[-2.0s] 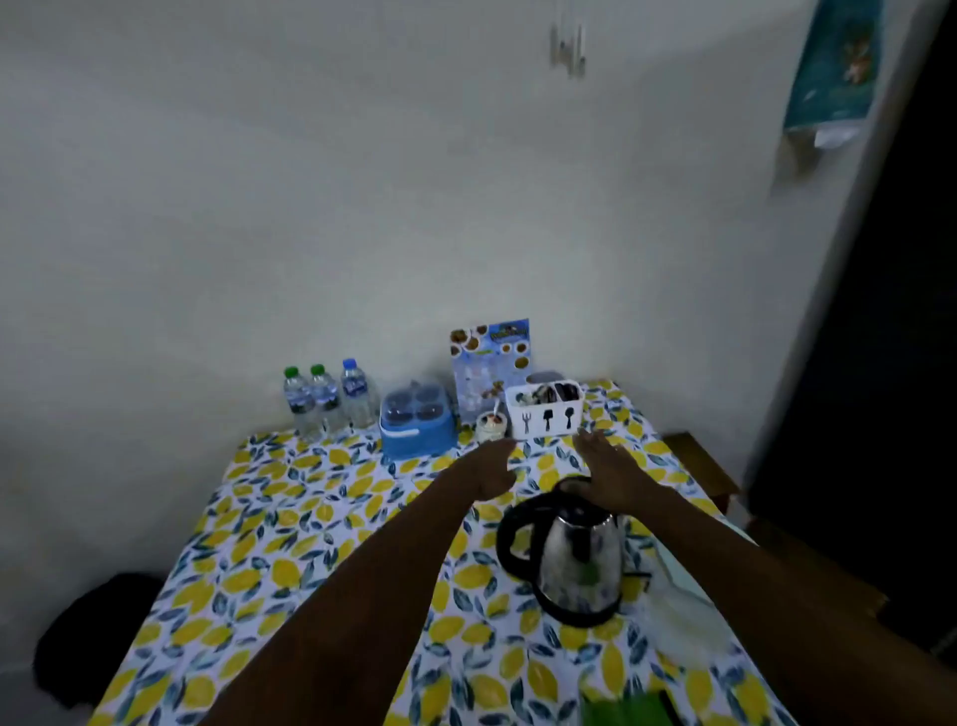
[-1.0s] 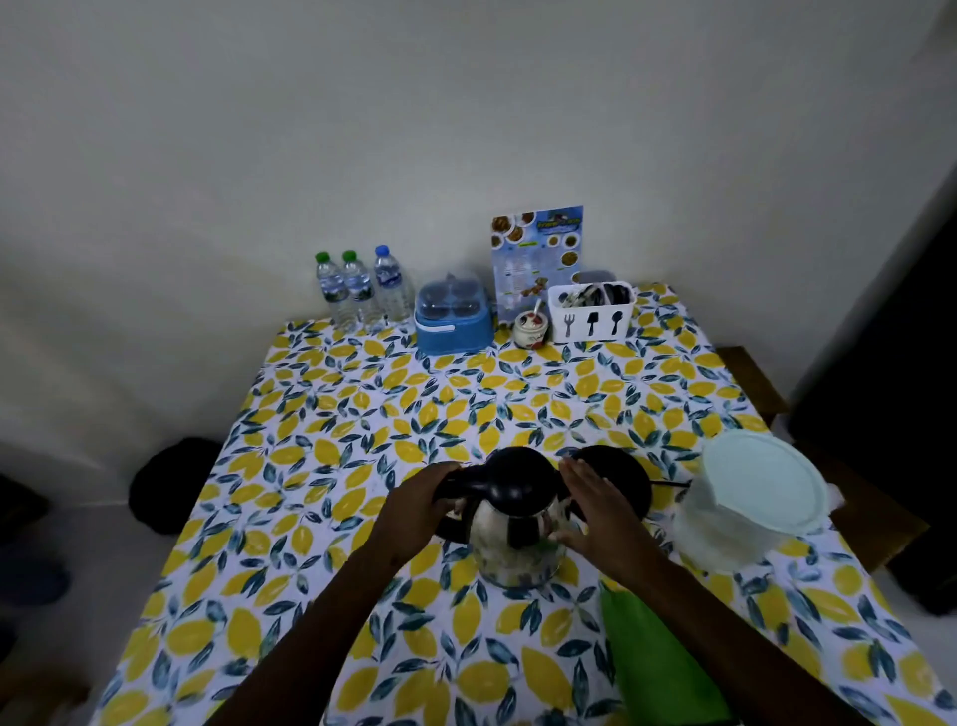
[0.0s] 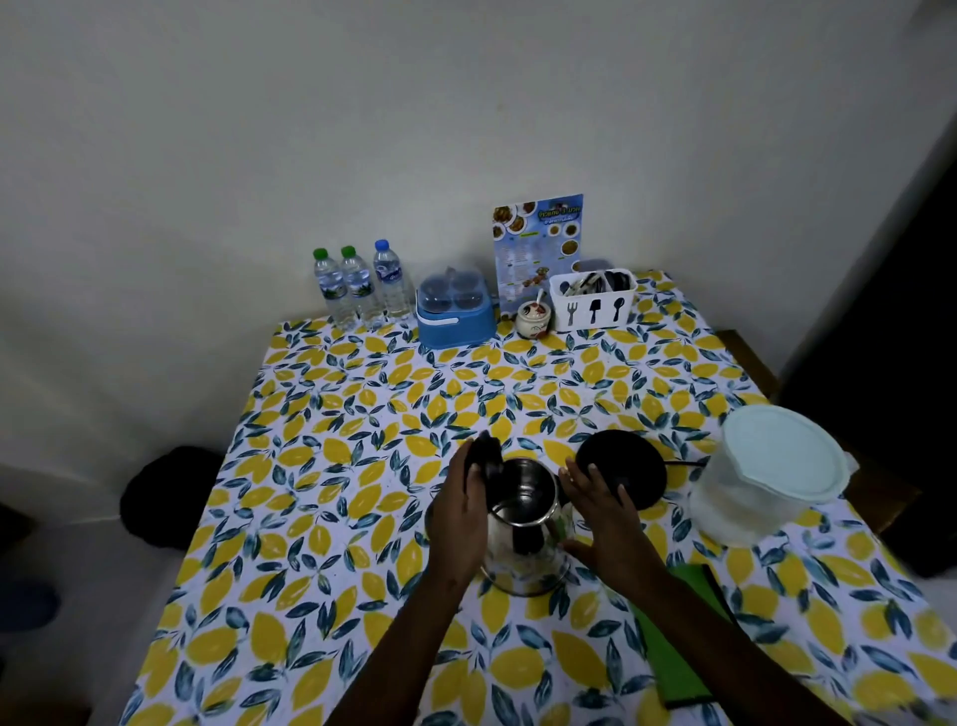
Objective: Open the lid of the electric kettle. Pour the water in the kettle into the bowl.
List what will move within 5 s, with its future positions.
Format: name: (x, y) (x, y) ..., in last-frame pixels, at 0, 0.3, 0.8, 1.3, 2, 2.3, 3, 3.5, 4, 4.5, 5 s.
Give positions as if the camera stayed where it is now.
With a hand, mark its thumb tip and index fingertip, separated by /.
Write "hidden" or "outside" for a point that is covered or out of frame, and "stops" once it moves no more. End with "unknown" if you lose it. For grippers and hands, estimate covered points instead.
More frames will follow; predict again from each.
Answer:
plastic pitcher with mint lid: (766, 476) (766, 476) (766, 476) (772, 465) (715, 465) (650, 450) (597, 434) (600, 435) (597, 433) (597, 434) (621, 449)
left hand: (475, 467)/(473, 440) (432, 470)/(414, 442) (675, 488)/(671, 450) (822, 522)/(789, 456) (760, 516)/(744, 443) (693, 493)/(671, 406) (632, 464)/(567, 404) (626, 460)/(560, 414) (624, 460)/(556, 416) (626, 464)/(560, 413) (660, 484)/(622, 411)
right hand: (555, 543)/(563, 469) (560, 561)/(567, 490) (780, 543)/(789, 504) (846, 449)/(832, 463) (767, 430)/(792, 461) (693, 398)/(706, 421) (594, 373)/(618, 392) (579, 378)/(612, 393) (571, 377)/(606, 389) (578, 376)/(609, 393) (652, 396)/(667, 415)

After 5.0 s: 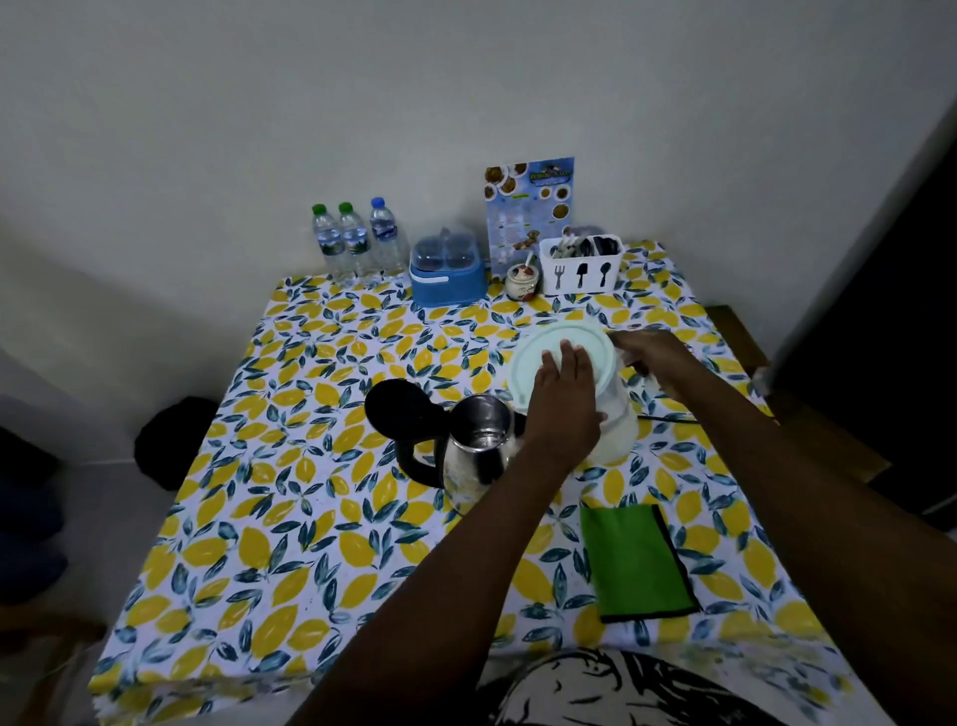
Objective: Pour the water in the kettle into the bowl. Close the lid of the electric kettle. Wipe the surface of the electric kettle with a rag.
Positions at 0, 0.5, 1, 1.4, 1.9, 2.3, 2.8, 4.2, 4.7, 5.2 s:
plastic pitcher with mint lid: (576, 388) (666, 404) (711, 411) (716, 418) stops
green rag with black trim: (637, 561) (637, 561) (637, 561) (637, 561) (637, 561) (637, 561) (637, 561) (510, 391) (466, 411) (523, 465)
left hand: (604, 416)/(575, 349) (702, 435)/(699, 367) (745, 458)/(740, 399) (667, 427)/(659, 392) (436, 410)/(431, 386) (451, 402)/(431, 360) (512, 437)/(507, 401) (449, 419)/(436, 405) (446, 426)/(444, 414) (450, 425)/(450, 417)
right hand: (605, 337)/(617, 355) (724, 372)/(717, 382) (778, 391)/(767, 403) (714, 414)/(727, 378) (499, 487)/(531, 410) (500, 475)/(535, 415) (519, 496)/(539, 431) (509, 367)/(500, 361) (453, 397)/(459, 407) (518, 426)/(501, 424)

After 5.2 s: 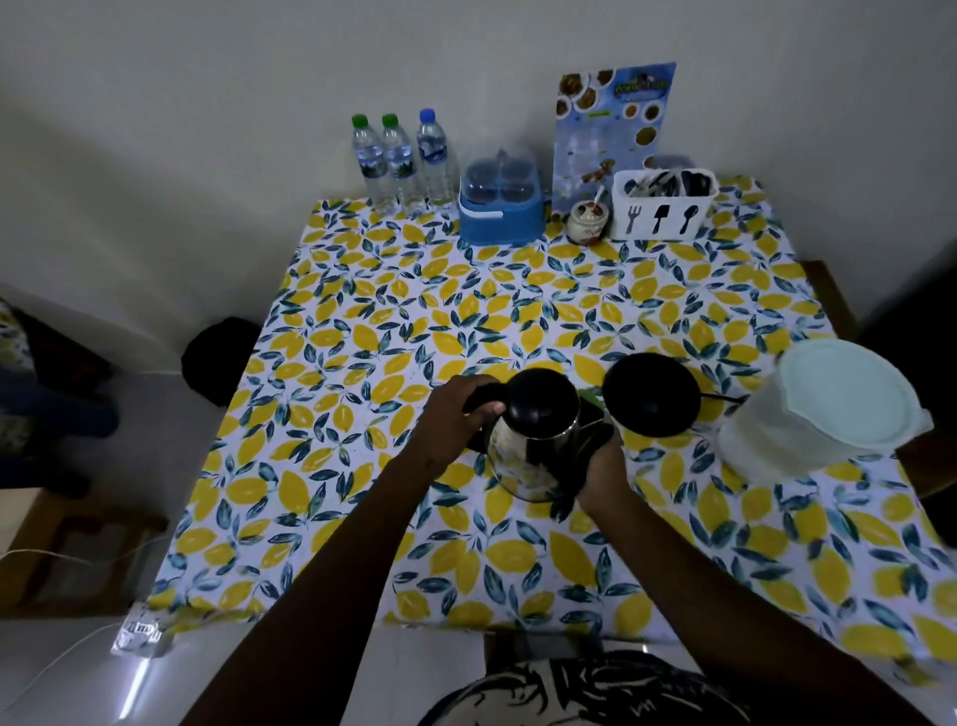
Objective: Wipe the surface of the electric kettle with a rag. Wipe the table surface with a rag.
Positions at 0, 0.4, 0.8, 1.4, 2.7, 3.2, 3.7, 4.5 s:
steel electric kettle with black lid and handle: (534, 436) (534, 433) (533, 434) (535, 430) (545, 318) stops
green rag with black trim: (582, 454) (565, 465) (578, 467) (580, 389) (584, 405) (554, 413) (510, 424) (515, 397)
left hand: (503, 403)/(502, 391) (503, 403)/(506, 389) (498, 410)/(501, 390) (488, 412)/(487, 384) (510, 299)/(498, 283) (441, 444)/(432, 423) (443, 455)/(421, 421) (441, 451)/(423, 418)
right hand: (579, 407)/(559, 402) (584, 419)/(558, 410) (581, 406)/(558, 397) (524, 363)/(529, 380) (580, 380)/(583, 404) (519, 431)/(522, 406) (484, 456)/(473, 426) (497, 424)/(497, 400)

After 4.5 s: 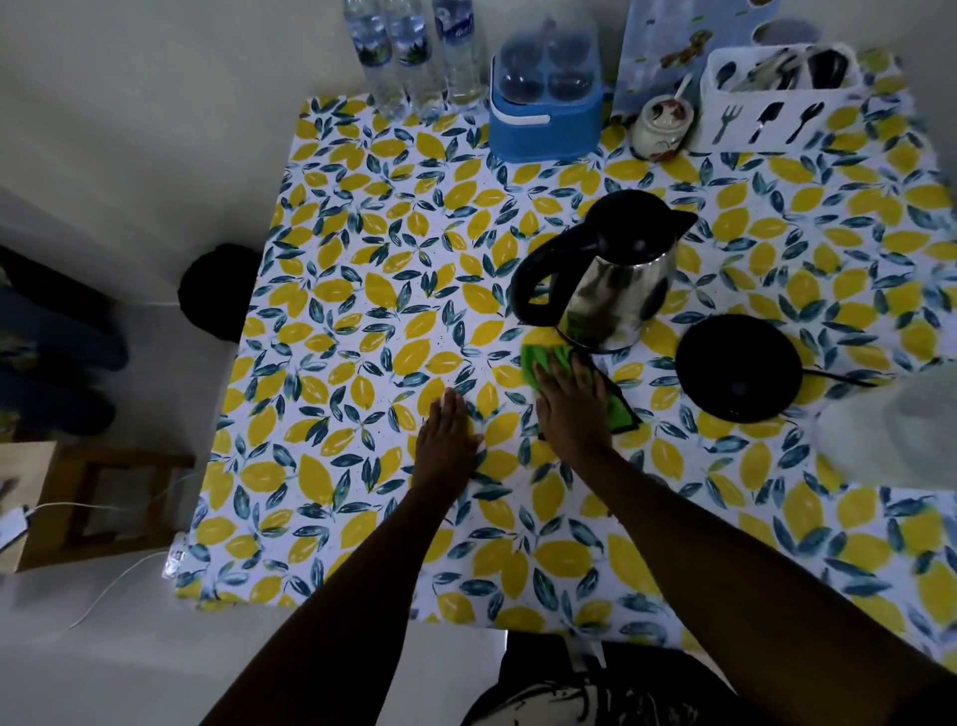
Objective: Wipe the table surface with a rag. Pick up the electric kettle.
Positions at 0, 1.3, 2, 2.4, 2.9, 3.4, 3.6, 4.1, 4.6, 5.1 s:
steel electric kettle with black lid and handle: (616, 275) (616, 275) (616, 275) (616, 275) (616, 275) (616, 275) (616, 275) (608, 282) (682, 267) (792, 323)
green rag with black trim: (577, 389) (756, 431) (785, 429) (783, 467) (833, 555) (825, 567) stops
left hand: (479, 435)/(456, 394) (674, 466)/(668, 417) (683, 477)/(665, 420) (679, 477)/(665, 422) (712, 527)/(709, 474) (692, 479)/(689, 429) (631, 399)/(625, 361) (557, 284)/(545, 236) (637, 249)/(633, 218) (763, 291)/(761, 256)
right hand: (546, 406)/(544, 375) (737, 443)/(721, 403) (754, 450)/(752, 400) (735, 469)/(740, 433) (769, 553)/(792, 509) (754, 490)/(756, 451) (697, 381)/(716, 329) (616, 301)/(648, 212) (716, 285)/(775, 195) (834, 335)/(916, 258)

